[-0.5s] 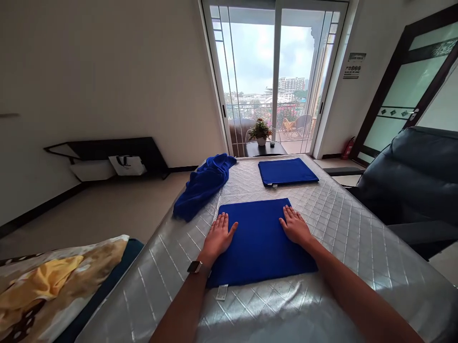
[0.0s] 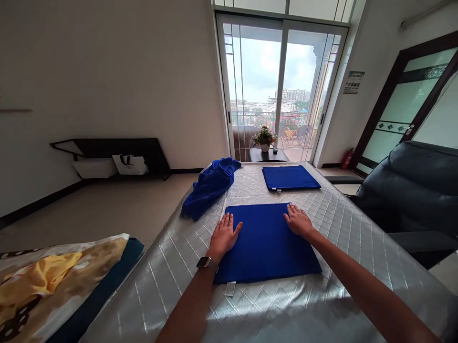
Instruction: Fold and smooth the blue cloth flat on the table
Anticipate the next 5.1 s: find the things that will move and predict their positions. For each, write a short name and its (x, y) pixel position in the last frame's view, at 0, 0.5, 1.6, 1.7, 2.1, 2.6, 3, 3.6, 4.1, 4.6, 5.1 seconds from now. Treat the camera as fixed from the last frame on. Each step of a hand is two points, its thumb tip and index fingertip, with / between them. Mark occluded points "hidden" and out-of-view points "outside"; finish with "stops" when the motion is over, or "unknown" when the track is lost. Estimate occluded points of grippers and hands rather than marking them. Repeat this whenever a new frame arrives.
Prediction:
left hand: (241, 224)/(232, 215) (241, 224)/(232, 215) (283, 212)/(279, 205) (290, 210)/(286, 205) (277, 212)/(272, 205) (236, 214)/(232, 207) (237, 214)/(232, 207) (238, 214)/(232, 207) (237, 214)/(233, 206) (237, 214)/(231, 206) (288, 227)/(281, 216)
right hand: (284, 215)/(288, 206) (282, 211)/(285, 203) (284, 211)/(285, 202) (285, 213)/(285, 203) (283, 210)/(285, 202) (283, 211)/(285, 203) (283, 211)/(285, 203) (286, 214)/(287, 204) (285, 225)/(289, 214) stops

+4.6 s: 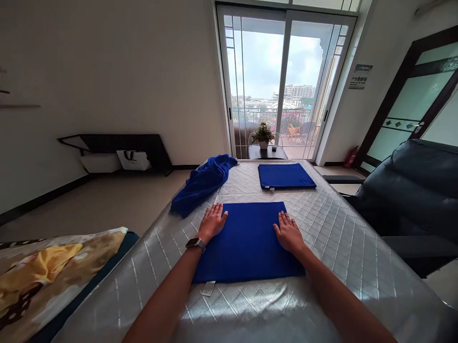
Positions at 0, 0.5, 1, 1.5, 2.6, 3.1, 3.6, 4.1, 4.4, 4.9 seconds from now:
left hand: (226, 212)/(221, 204) (275, 228)/(270, 216) (235, 233)/(229, 220) (225, 234)/(217, 222) (226, 231)/(221, 219) (287, 252)/(283, 234) (229, 260)/(224, 239) (227, 265)/(222, 242) stops

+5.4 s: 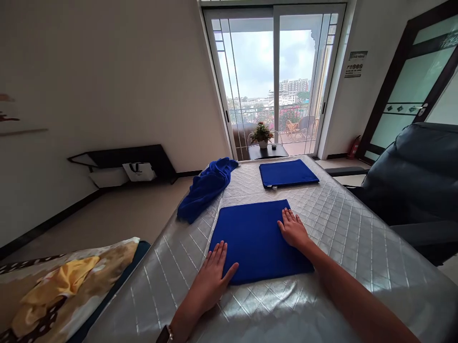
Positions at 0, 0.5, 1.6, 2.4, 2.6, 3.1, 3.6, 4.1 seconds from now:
left hand: (236, 264)/(228, 243) (286, 227)/(281, 216) unknown

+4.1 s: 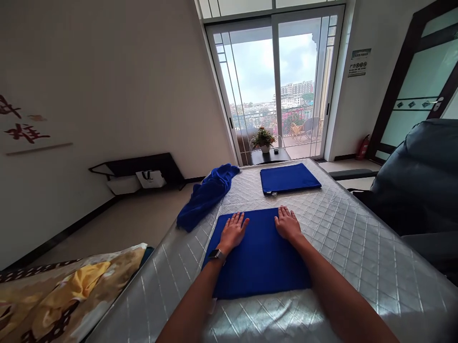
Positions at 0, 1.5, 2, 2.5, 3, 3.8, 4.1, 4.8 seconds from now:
left hand: (247, 222)/(244, 213) (231, 224)/(224, 216) (229, 223)/(223, 215) (284, 229)/(283, 217) (248, 237)/(246, 224) (230, 247)/(224, 234) (230, 247)/(224, 234) (248, 253)/(245, 234)
right hand: (276, 217)/(280, 207) (276, 231)/(282, 219) (277, 231)/(282, 218) (280, 234)/(281, 219) (278, 230)/(282, 218) (278, 233)/(283, 220) (280, 247)/(285, 231) unknown

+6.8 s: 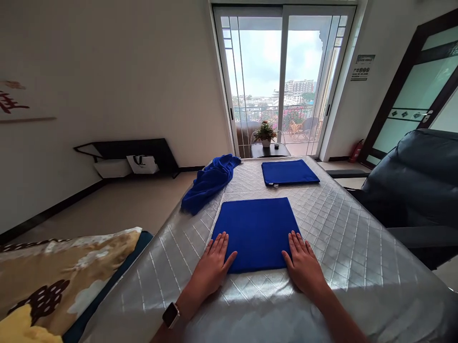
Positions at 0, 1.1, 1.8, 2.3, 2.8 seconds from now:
left hand: (237, 254)/(233, 234) (233, 269)/(229, 245) (230, 270)/(236, 256) (229, 270)/(233, 267) (230, 271)/(231, 271)

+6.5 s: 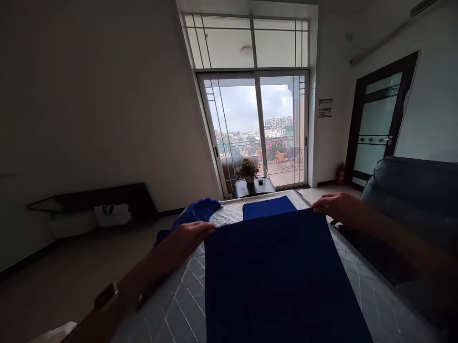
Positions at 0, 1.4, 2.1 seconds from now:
folded blue cloth: (279, 281) (272, 214) (274, 215)
crumpled blue cloth: (192, 215) (192, 215) (164, 247)
left hand: (206, 243)/(211, 240) (250, 236)/(252, 236) (190, 245)/(190, 245)
right hand: (318, 216)/(314, 220) (303, 226)/(300, 222) (305, 227)/(304, 222)

